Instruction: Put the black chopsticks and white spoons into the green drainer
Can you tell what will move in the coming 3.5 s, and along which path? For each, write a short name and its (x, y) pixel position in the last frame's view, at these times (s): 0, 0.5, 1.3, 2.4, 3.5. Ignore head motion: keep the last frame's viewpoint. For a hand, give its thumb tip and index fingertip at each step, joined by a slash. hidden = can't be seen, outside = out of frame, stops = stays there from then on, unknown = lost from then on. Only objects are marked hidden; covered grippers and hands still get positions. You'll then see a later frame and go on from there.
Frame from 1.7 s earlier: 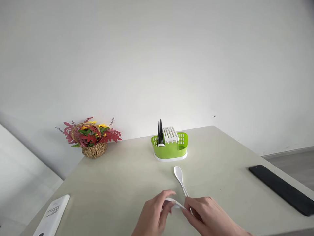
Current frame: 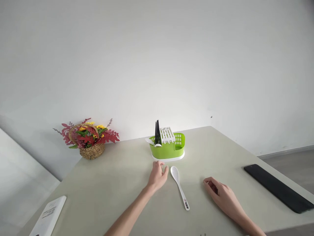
white plastic spoon: (180, 187) (181, 191) (148, 140) (151, 144) hidden
green drainer: (167, 148) (167, 148) (167, 148) (167, 148) (191, 141)
left hand: (166, 167)/(165, 166) (178, 170)/(178, 169) (145, 139)/(145, 138) (132, 174)/(135, 174) (133, 180)/(137, 181)
right hand: (206, 184)/(206, 187) (205, 184)/(206, 188) (205, 183)/(205, 187) (191, 166)/(189, 163) (198, 145)/(199, 142)

